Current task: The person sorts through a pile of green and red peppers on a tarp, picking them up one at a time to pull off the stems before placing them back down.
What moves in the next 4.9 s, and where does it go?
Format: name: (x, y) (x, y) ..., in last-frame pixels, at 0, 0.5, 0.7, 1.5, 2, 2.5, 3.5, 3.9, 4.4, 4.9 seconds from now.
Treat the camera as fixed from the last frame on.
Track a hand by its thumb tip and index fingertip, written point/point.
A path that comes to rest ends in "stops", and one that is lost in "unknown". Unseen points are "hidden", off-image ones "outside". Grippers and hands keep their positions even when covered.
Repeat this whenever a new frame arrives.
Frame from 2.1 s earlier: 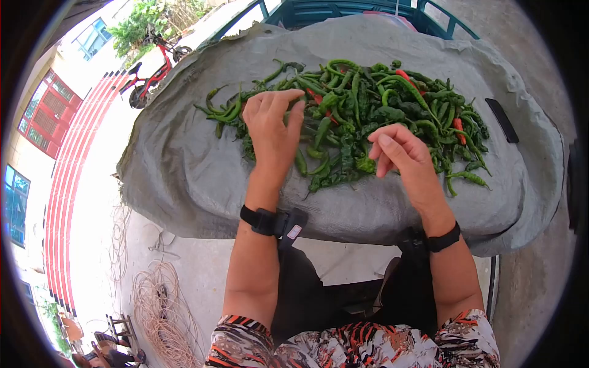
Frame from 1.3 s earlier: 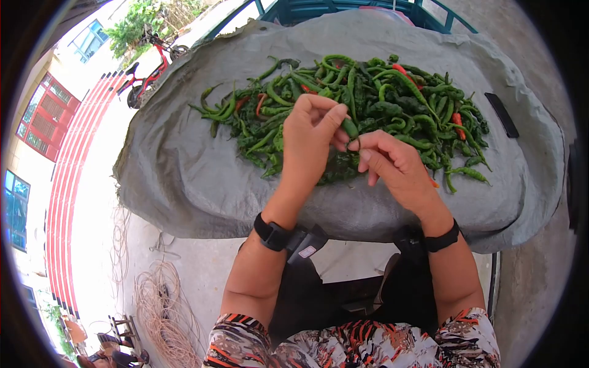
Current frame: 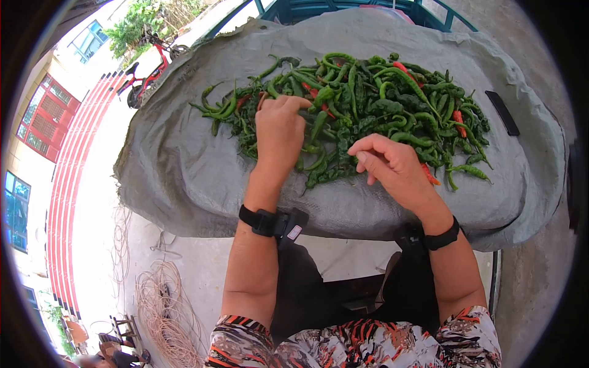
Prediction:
tapered green pepper: hidden hidden hidden hidden hidden hidden (356, 123) (327, 99) hidden hidden
left hand: (303, 109)/(304, 99) (310, 125)/(312, 114) (313, 123)/(310, 115) (328, 104)/(322, 92) (358, 135)/(362, 111) (290, 99)/(283, 83) (340, 129)/(347, 114) (310, 113)/(308, 98) (303, 137)/(315, 126) (347, 134)/(359, 121)
right hand: (363, 160)/(353, 154) (361, 161)/(352, 155) (360, 160)/(352, 155) (369, 142)/(363, 130) (385, 127)/(372, 133) (395, 121)/(381, 120) (374, 141)/(367, 122) (382, 131)/(369, 132) (385, 129)/(373, 128) (370, 142)/(368, 123)

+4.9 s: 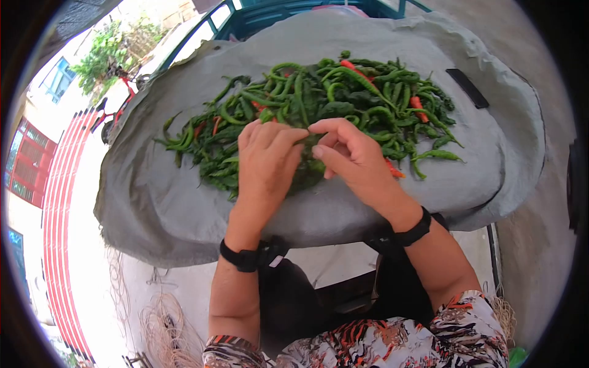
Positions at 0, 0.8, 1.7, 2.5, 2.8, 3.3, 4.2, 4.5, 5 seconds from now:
wrinkled dark green pepper: hidden hidden (342, 113) (355, 104) (346, 103) (282, 98) hidden hidden hidden
left hand: (295, 147)/(303, 132) (292, 122)/(290, 105) (327, 113)/(328, 101) (330, 110)/(338, 77) (317, 105)/(324, 78) (258, 102)/(248, 79) (341, 123)/(336, 86) (278, 114)/(273, 89) (327, 116)/(315, 103)
right hand: (317, 151)/(313, 132) (375, 107)/(375, 84) (376, 122)/(378, 107) (393, 94)/(370, 92) (395, 90)/(364, 95) (364, 110)/(369, 97) (378, 99)/(368, 93) (384, 96)/(375, 90) (366, 111)/(359, 104)

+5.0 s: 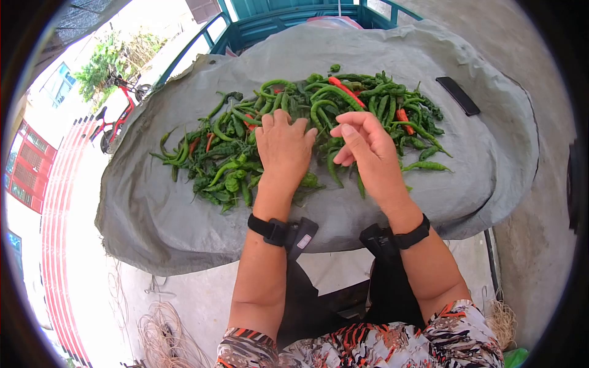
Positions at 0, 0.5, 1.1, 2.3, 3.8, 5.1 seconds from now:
left hand: (312, 132)/(302, 120) (296, 118)/(290, 118) (324, 120)/(313, 115) (317, 116)/(315, 107) (325, 114)/(316, 92) (330, 118)/(329, 118)
right hand: (346, 129)/(340, 122) (357, 134)/(350, 126) (388, 111)/(364, 110) (362, 125)/(352, 122) (352, 130)/(346, 132) (382, 112)/(371, 110)

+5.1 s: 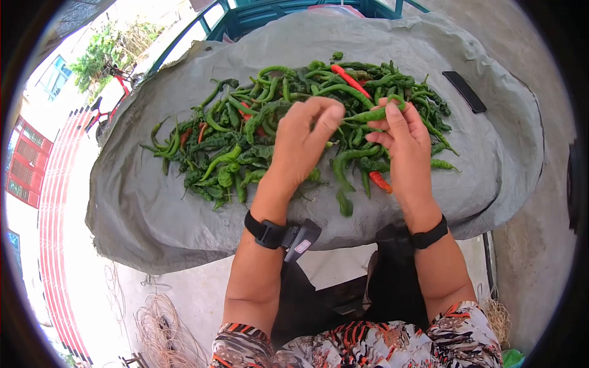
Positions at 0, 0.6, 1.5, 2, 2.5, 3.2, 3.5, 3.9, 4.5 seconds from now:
hooked green pepper: (372, 114) (327, 104) hidden hidden hidden hidden hidden hidden hidden
bent green pepper: (340, 162) (340, 162) (340, 162) (340, 162) (340, 162) (340, 162) (340, 162) (340, 162) (345, 178)
left hand: (334, 109)/(333, 109) (300, 96)/(301, 91) (331, 124)/(328, 81) (314, 112)/(311, 80) (353, 149)/(349, 134) (351, 119)/(352, 105) (352, 125)/(353, 117) (303, 101)/(284, 83) (349, 155)/(351, 146)
right hand: (392, 105)/(380, 102) (376, 112)/(373, 104) (366, 120)/(362, 110) (373, 113)/(365, 106) (373, 138)/(370, 124) (367, 131)/(362, 120) (369, 132)/(361, 122) (398, 102)/(385, 101) (409, 104)/(399, 98)

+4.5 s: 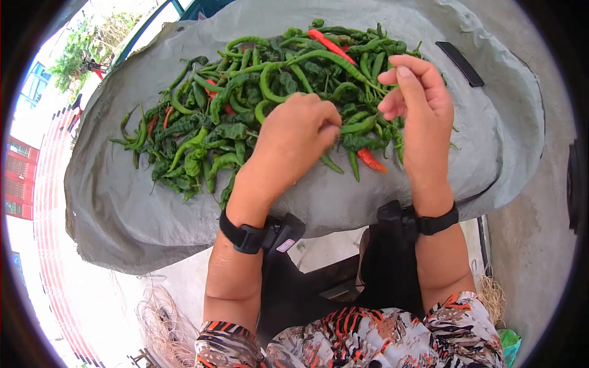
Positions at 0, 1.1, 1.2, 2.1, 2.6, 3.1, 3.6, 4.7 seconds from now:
bent green pepper: (328, 158) (346, 98) (312, 75) hidden hidden hidden hidden hidden
plump dark green pepper: hidden hidden hidden (327, 86) (274, 66) hidden hidden hidden
long slender green pepper: (329, 57) (329, 57) (329, 57) (329, 57) (329, 57) (329, 57) (342, 42) (274, 47)
left hand: (332, 131)/(333, 120) (319, 111)/(327, 90) (293, 96)/(295, 74) (311, 108)/(316, 68) (273, 85)/(272, 56) (311, 89)/(314, 76) (325, 82)/(320, 71) (300, 72)/(270, 56)
right hand: (404, 69)/(391, 62) (379, 78)/(365, 75) (383, 76)/(370, 70) (368, 79)/(363, 76) (418, 67)/(404, 60) (376, 97)/(379, 93) (382, 73)/(385, 77) (371, 69)/(377, 59)

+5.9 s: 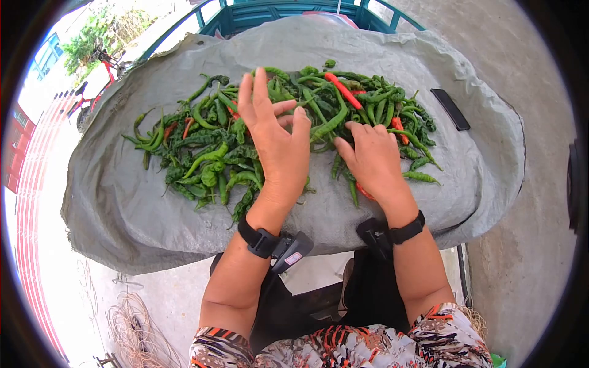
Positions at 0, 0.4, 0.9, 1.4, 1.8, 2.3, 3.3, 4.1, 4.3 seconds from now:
curved green pepper: (335, 120) (335, 115) (335, 110) (350, 114) hidden hidden hidden hidden hidden
broad dark green pepper: hidden (342, 138) (359, 111) (381, 112) (352, 109) (361, 124) hidden hidden hidden
left hand: (299, 106)/(265, 74) (325, 129)/(331, 116) (323, 129)/(324, 109) (329, 134)/(330, 117) (346, 130)/(340, 109) (352, 142)/(357, 113) (340, 141)/(346, 123) (308, 101)/(259, 85) (300, 101)/(243, 88)
right hand: (338, 144)/(351, 128) (331, 157)/(344, 125) (374, 110)/(373, 101) (399, 116)/(402, 106) (357, 136)/(367, 111) (409, 113)/(390, 108) (394, 117)/(394, 109) (384, 126)/(393, 111) (373, 131)/(386, 114)

